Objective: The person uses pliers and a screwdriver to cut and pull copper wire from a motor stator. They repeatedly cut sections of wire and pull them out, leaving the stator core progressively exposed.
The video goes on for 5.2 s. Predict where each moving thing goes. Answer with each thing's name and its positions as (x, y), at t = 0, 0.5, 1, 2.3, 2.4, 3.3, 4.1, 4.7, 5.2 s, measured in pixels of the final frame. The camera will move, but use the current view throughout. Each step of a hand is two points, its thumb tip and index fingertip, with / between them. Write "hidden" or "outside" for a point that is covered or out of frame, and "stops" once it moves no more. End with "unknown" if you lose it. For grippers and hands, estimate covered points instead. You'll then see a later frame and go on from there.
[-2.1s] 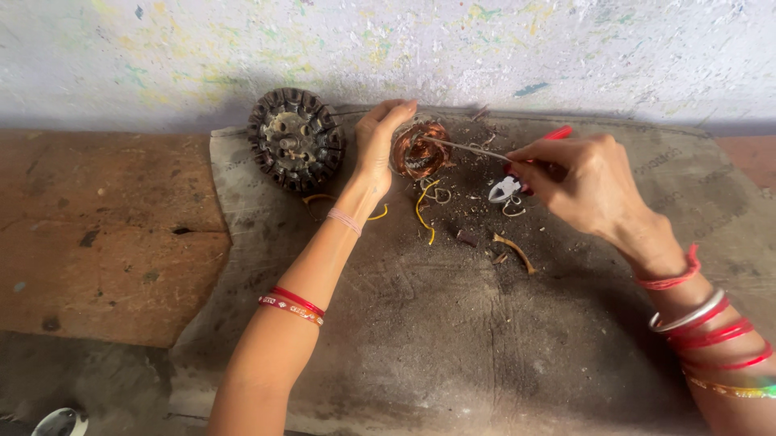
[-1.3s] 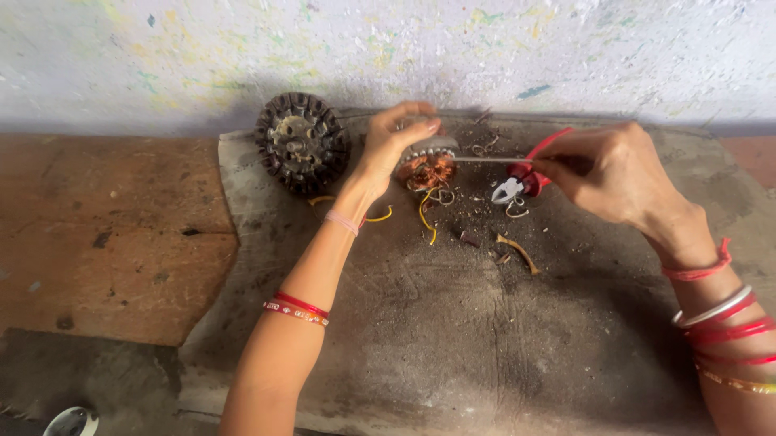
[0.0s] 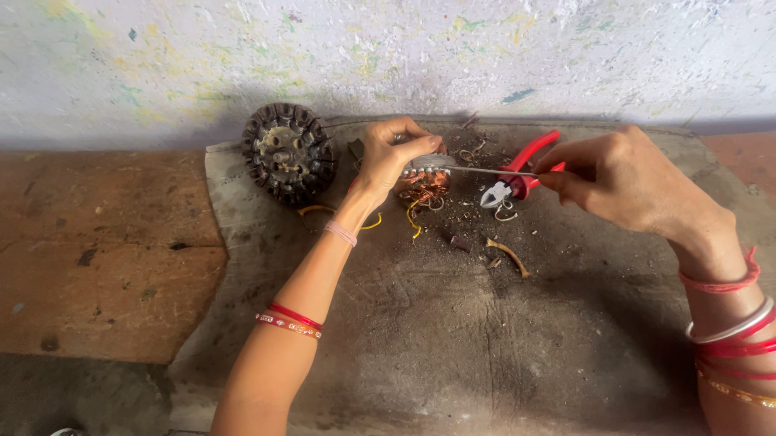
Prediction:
small motor stator with copper windings: (426, 171) (429, 173) (441, 180) (420, 167) (418, 166) (418, 170) (428, 180) (447, 186) (463, 192)
screwdriver with orange-red handle: (533, 174) (529, 182) (500, 182) (462, 208) (460, 209) (482, 190) hidden hidden hidden
left hand: (434, 144)/(435, 144) (441, 145)/(440, 147) (458, 149)/(444, 160) (411, 131)/(397, 140) (410, 134)/(398, 140) (417, 139)/(404, 150) (436, 147)/(421, 156) (436, 146)/(441, 139) (471, 152)/(466, 157)
right hand: (548, 181)/(535, 170) (539, 186)/(532, 178) (555, 168)/(553, 188) (477, 240)/(471, 212) (472, 240)/(464, 211) (510, 207)/(486, 188) (477, 174)/(494, 189) (484, 162)/(497, 176) (523, 157)/(538, 181)

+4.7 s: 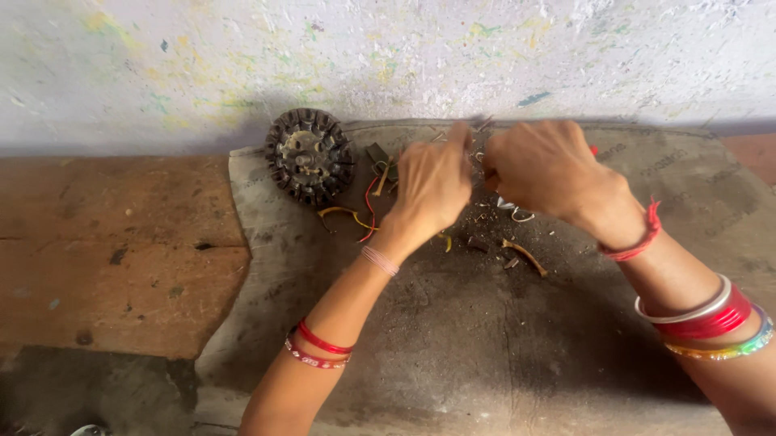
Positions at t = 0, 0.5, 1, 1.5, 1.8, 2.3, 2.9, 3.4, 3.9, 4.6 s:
small motor stator with copper windings: (468, 188) (485, 194) (467, 174) (460, 170) (457, 168) (454, 166) (454, 166) (464, 167) (463, 167) (476, 182)
screwdriver with orange-red handle: hidden hidden (514, 159) (499, 155) (497, 164) (504, 185) (495, 178) (512, 179) (528, 171) (532, 185)
left hand: (457, 147)/(462, 141) (493, 154)/(488, 158) (474, 139)/(470, 146) (483, 140)/(454, 141) (464, 134)/(451, 138) (453, 138)/(435, 138) (455, 131)/(438, 132) (457, 133)/(446, 135) (458, 138)/(457, 140) (481, 151)/(481, 149)
right hand: (507, 164)/(520, 177) (548, 158)/(563, 183) (541, 138)/(557, 153) (541, 143)/(546, 163) (545, 150)/(536, 176) (525, 199)/(509, 186) (520, 192)/(502, 181) (536, 178)/(523, 183) (531, 178)/(530, 170) (550, 189)/(532, 185)

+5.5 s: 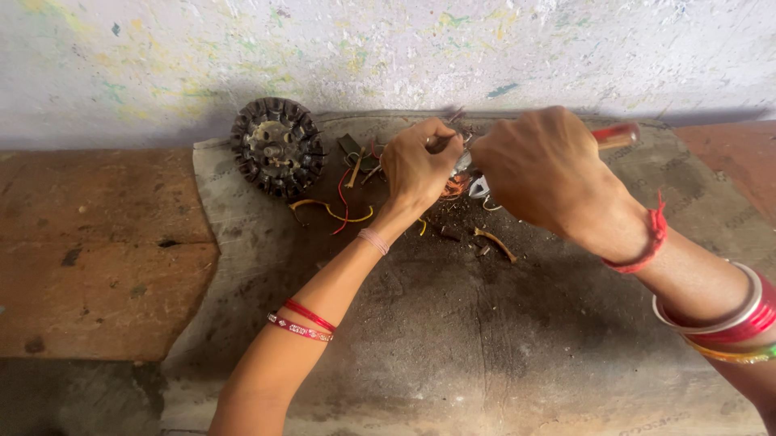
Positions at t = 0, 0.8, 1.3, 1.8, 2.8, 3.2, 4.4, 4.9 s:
small motor stator with copper windings: (457, 171) (456, 165) (453, 162) (455, 166) (444, 159) (444, 160) (444, 160) (428, 160)
screwdriver with orange-red handle: (540, 150) (510, 163) (525, 153) (523, 144) (528, 122) (533, 124) (525, 132) (505, 174)
left hand: (452, 139)/(450, 144) (450, 128)/(446, 134) (446, 128)/(440, 137) (449, 134)/(443, 141) (437, 128)/(440, 125) (437, 127)/(439, 125) (437, 121)/(438, 125) (418, 119)/(415, 120)
right hand: (511, 145)/(530, 167) (499, 162)/(502, 167) (516, 141)/(536, 164) (515, 140)/(536, 160) (532, 107)/(538, 117) (535, 109)/(546, 125) (520, 127)/(523, 137) (495, 180)/(477, 161)

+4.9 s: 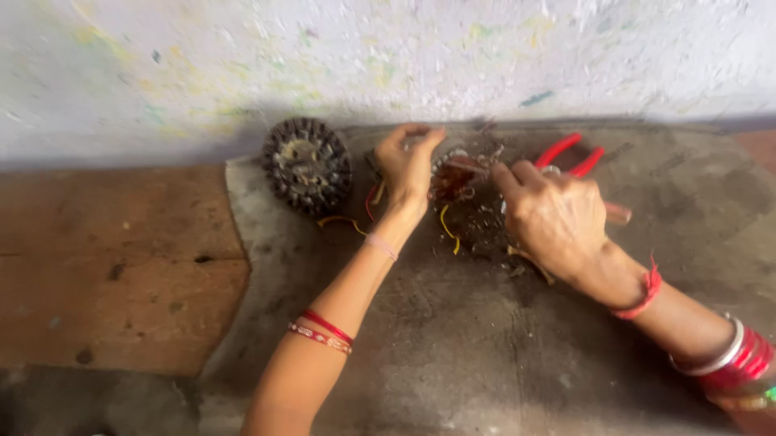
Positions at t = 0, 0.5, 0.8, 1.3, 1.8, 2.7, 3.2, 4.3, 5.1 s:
small motor stator with copper windings: (451, 173) (470, 177) (469, 173) (470, 172) (460, 168) (432, 180) (442, 174) (461, 176) (465, 188)
screwdriver with orange-red handle: (531, 189) (560, 167) (529, 188) (554, 166) (521, 191) (546, 161) (560, 161) (558, 172) (538, 153)
left hand: (440, 132)/(438, 133) (468, 138)/(460, 145) (469, 136)/(464, 142) (466, 135)/(460, 142) (458, 131)/(455, 136) (431, 140)/(429, 143) (459, 151)/(450, 131) (468, 145)/(472, 149) (475, 153)/(478, 146)
right hand: (521, 195)/(501, 176) (551, 165)/(551, 169) (509, 184)/(509, 183) (545, 151)/(554, 173) (514, 191)/(514, 185) (541, 156)/(539, 148) (563, 165)/(584, 153) (583, 181)/(573, 162) (539, 152)/(547, 144)

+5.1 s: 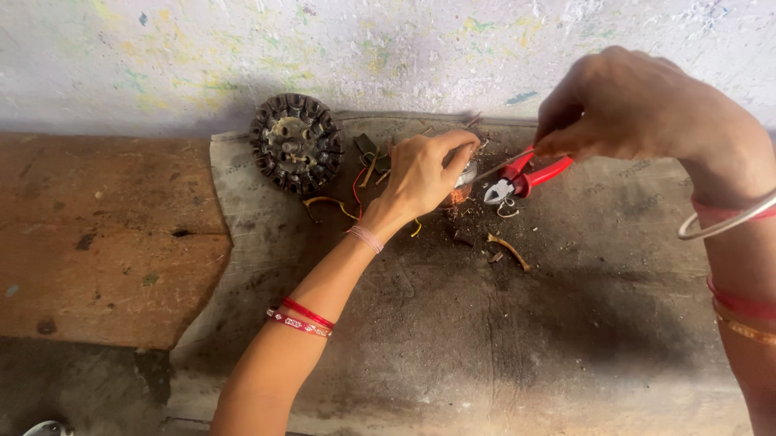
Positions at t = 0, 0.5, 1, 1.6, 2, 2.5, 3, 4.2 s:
small motor stator with copper windings: (460, 180) (459, 179) (461, 177) (444, 157) (439, 156) (454, 154) (457, 155) (434, 144)
screwdriver with orange-red handle: (533, 149) (519, 156) (529, 156) (568, 126) (537, 141) (525, 152) (530, 141) (520, 153)
left hand: (472, 146)/(475, 139) (467, 141)/(470, 139) (462, 141)/(465, 143) (469, 170)/(446, 135) (459, 165)/(392, 118) (464, 190)/(456, 124) (466, 177)/(457, 112) (454, 181)/(411, 107)
right hand: (535, 148)/(543, 141) (533, 148)/(532, 151) (546, 155)/(544, 152) (585, 133)/(579, 129) (533, 143)/(531, 140) (523, 156)/(524, 147) (531, 145)/(533, 137) (525, 156)/(531, 157)

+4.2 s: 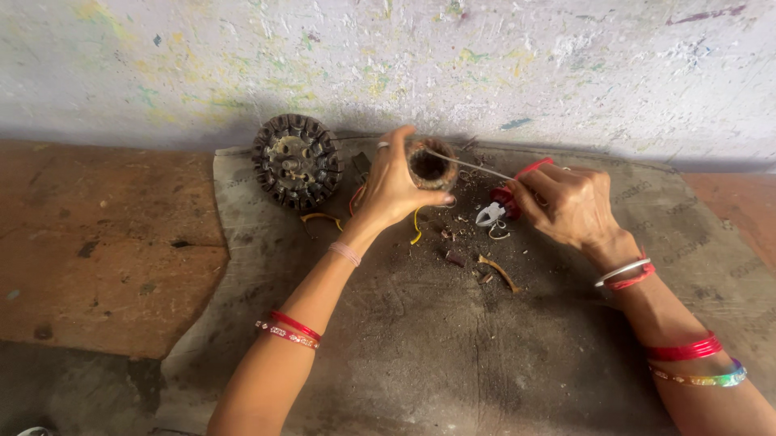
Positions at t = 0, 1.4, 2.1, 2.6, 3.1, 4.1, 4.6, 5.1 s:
small motor stator with copper windings: (430, 166) (435, 165) (439, 164) (439, 164) (439, 167) (457, 185) (454, 174) (450, 174)
screwdriver with orange-red handle: (513, 179) (534, 160) (513, 182) (559, 150) (546, 154) stops
red-handled pliers: (506, 200) (506, 200) (506, 200) (506, 200) (506, 200) (526, 200) (537, 168) (524, 162)
left hand: (449, 202)/(410, 130) (449, 195)/(433, 138) (440, 204)/(417, 123) (447, 205)/(424, 130) (442, 205)/(431, 122) (457, 208)/(454, 156) (462, 209)/(453, 145) (448, 182)/(448, 140)
right hand: (517, 182)/(523, 183) (539, 169)/(538, 158) (531, 175)/(531, 181) (558, 151)/(577, 175) (584, 175)/(591, 172) (550, 207)/(556, 192) (556, 175)/(561, 170) (548, 180)/(543, 124)

